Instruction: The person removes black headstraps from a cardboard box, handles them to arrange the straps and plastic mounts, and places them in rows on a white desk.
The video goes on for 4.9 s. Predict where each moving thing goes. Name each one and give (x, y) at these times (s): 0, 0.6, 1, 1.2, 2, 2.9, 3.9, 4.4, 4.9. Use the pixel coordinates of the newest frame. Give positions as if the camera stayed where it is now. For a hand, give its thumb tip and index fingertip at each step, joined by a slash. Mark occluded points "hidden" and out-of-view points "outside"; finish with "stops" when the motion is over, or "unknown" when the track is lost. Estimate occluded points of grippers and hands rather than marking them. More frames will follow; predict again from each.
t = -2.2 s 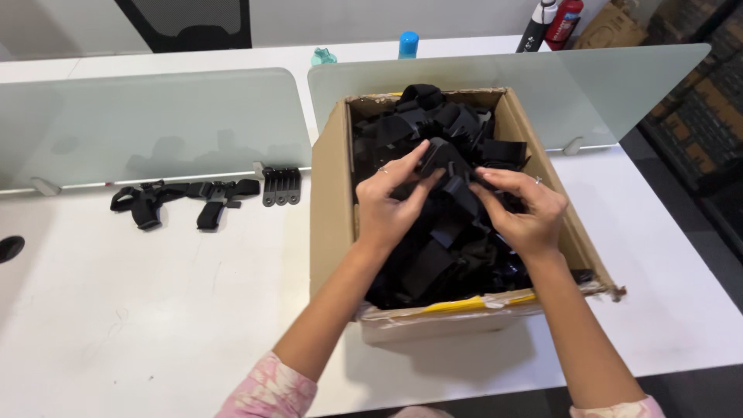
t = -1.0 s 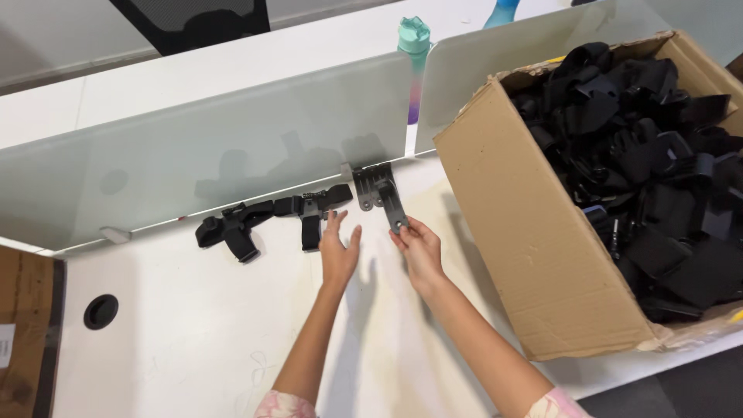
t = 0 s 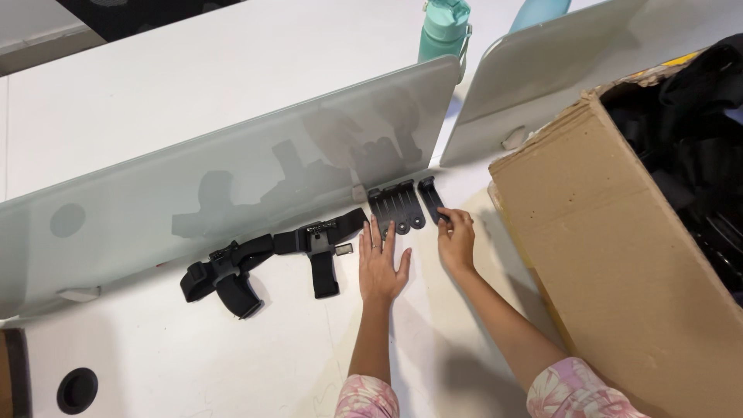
black plastic phone clamp: (432, 200) (422, 201) (416, 201) (414, 202) (407, 202) (407, 201) (409, 205) (405, 204) (404, 195)
left hand: (408, 249)/(391, 222) (405, 249)/(386, 225) (402, 248)/(381, 228) (399, 247)/(379, 229) (400, 245)/(381, 223) (385, 244)/(378, 226) (385, 244)/(377, 227) (385, 244)/(372, 230) (385, 242)/(370, 225)
right hand: (442, 222)/(439, 211) (426, 226)/(428, 214) (422, 227)/(423, 213) (422, 228)/(421, 214) (418, 230)/(414, 213) (402, 238)/(401, 221) (406, 237)/(407, 225) (402, 242)/(401, 228) (409, 236)/(408, 218)

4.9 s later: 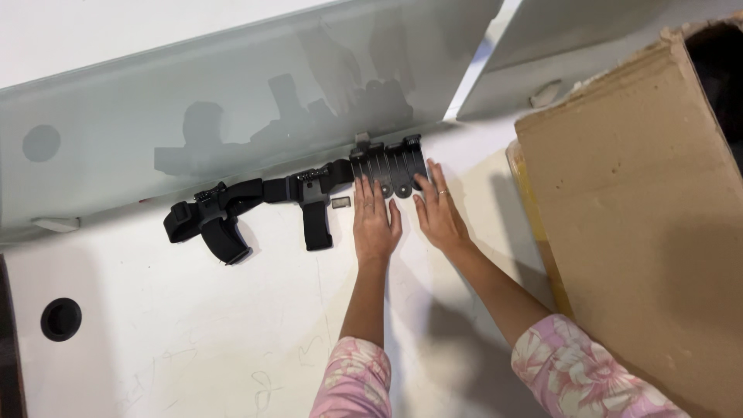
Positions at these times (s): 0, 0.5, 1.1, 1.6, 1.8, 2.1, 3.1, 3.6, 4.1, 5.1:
small black plastic clip: hidden hidden hidden hidden hidden hidden outside outside outside (373, 222)
left hand: (389, 201)/(375, 181) (388, 219)/(374, 194) (607, 378)/(591, 290) outside outside outside outside outside (662, 406)/(728, 417) (375, 229)/(378, 227)
right hand: (416, 197)/(418, 177) (448, 248)/(433, 221) (462, 273)/(451, 241) outside outside outside outside outside outside (409, 254)/(421, 214)

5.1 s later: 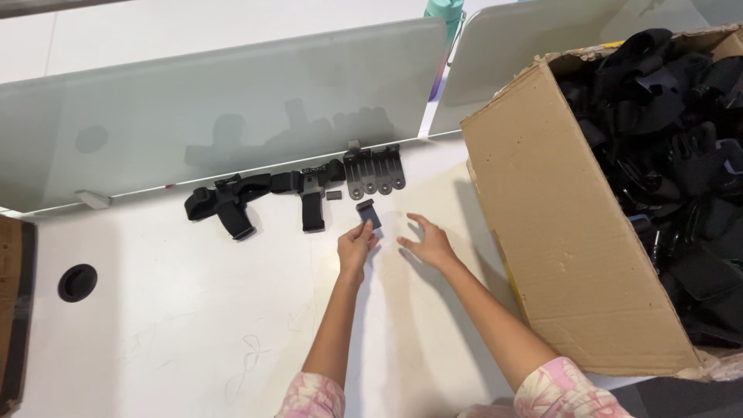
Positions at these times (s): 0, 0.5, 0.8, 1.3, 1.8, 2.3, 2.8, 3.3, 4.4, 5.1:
left hand: (369, 223)/(373, 224) (362, 216)/(354, 217) (365, 217)/(354, 215) (355, 216)/(352, 220) (347, 214)/(348, 217) (347, 228)/(335, 219) (396, 206)/(384, 189) (610, 186)/(567, 147) (631, 169)/(577, 129) (636, 198)/(588, 159)
right hand: (397, 242)/(408, 213) (406, 266)/(406, 228) (406, 267)/(406, 228) (406, 267)/(406, 227) (407, 266)/(407, 227) (410, 267)/(407, 233) (410, 214)/(404, 190) (705, 205)/(702, 168) outside outside

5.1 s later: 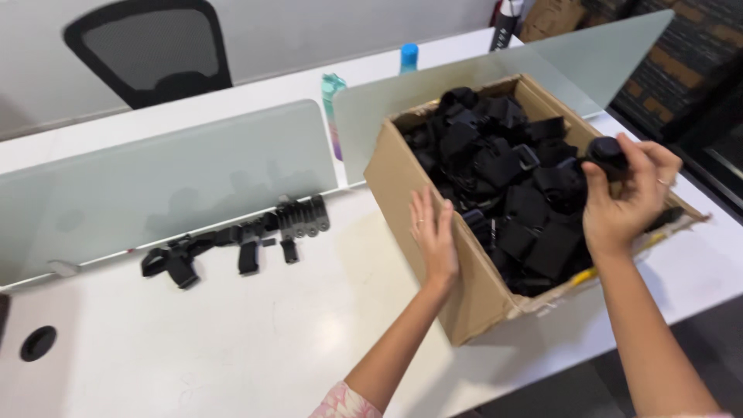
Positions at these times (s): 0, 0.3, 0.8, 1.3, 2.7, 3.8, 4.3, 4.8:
black plastic phone clamp: (606, 157) (430, 197) (321, 213) (338, 232) (335, 219) (330, 217) (332, 204) (332, 204)
left hand: (450, 205)/(425, 185) (415, 216)/(414, 192) (328, 230)/(331, 221) (336, 246)/(339, 245) (331, 256)/(319, 241) (329, 256)/(323, 238) (333, 268)/(331, 244) (368, 217)/(351, 182)
right hand: (572, 162)/(608, 137) (442, 183)/(447, 159) (342, 231)/(345, 215) (350, 255)/(351, 250) (346, 236)/(349, 227) (344, 231)/(347, 223) (353, 266)/(352, 247) (356, 214)/(356, 183)

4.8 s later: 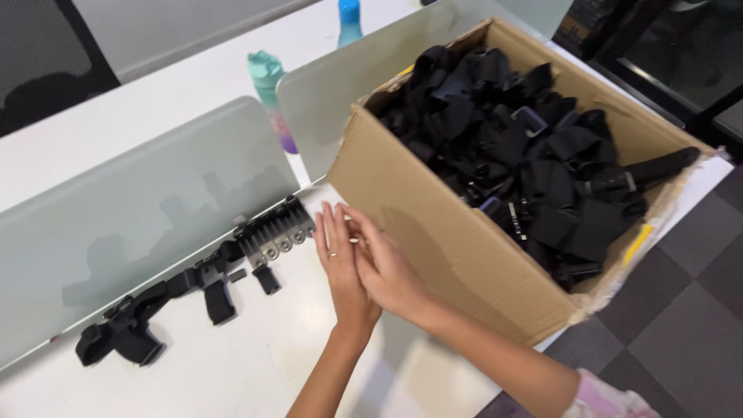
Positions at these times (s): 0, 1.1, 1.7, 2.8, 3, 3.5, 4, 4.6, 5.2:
black headstrap with mount: hidden (614, 145) (629, 124) (578, 142) (593, 149) (620, 140) (675, 143) (424, 279) (289, 378)
left hand: (370, 245)/(339, 210) (539, 157)/(537, 131) (568, 156)/(559, 131) (520, 134)/(506, 130) (540, 141)/(527, 137) (554, 141)/(540, 136) (547, 154)/(543, 138) (301, 260)/(318, 232) (249, 349)/(247, 306)
right hand: (355, 246)/(343, 208) (560, 149)/(562, 139) (622, 115)/(623, 98) (563, 156)/(571, 151) (568, 153)/(559, 137) (593, 132)/(596, 118) (626, 115)/(656, 142) (431, 217)/(412, 217) (322, 306)/(297, 256)

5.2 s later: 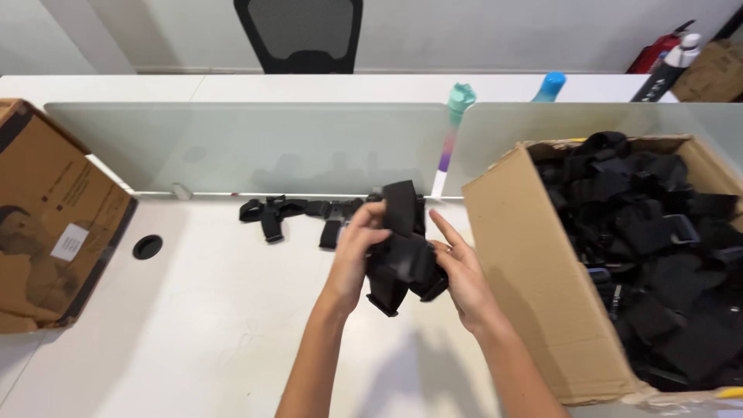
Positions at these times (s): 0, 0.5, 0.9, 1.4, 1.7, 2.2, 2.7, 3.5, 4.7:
black headstrap with mount: (402, 255) (373, 282) (343, 287) (321, 258) (312, 239) (314, 223) (311, 207) (314, 214) (314, 214)
left hand: (382, 234)/(393, 212) (364, 258)/(361, 246) (321, 261)/(326, 259) (308, 255)/(305, 253) (301, 241)/(288, 233) (303, 226)/(292, 220) (297, 193)/(286, 191) (437, 179)/(451, 184) (662, 253)/(657, 238)
right hand: (430, 250)/(432, 212) (389, 261)/(381, 252) (340, 279)/(351, 258) (321, 257)/(328, 244) (314, 235)/(322, 232) (334, 221)/(344, 221) (338, 196)/(341, 194) (441, 197)/(442, 179) (667, 280)/(671, 260)

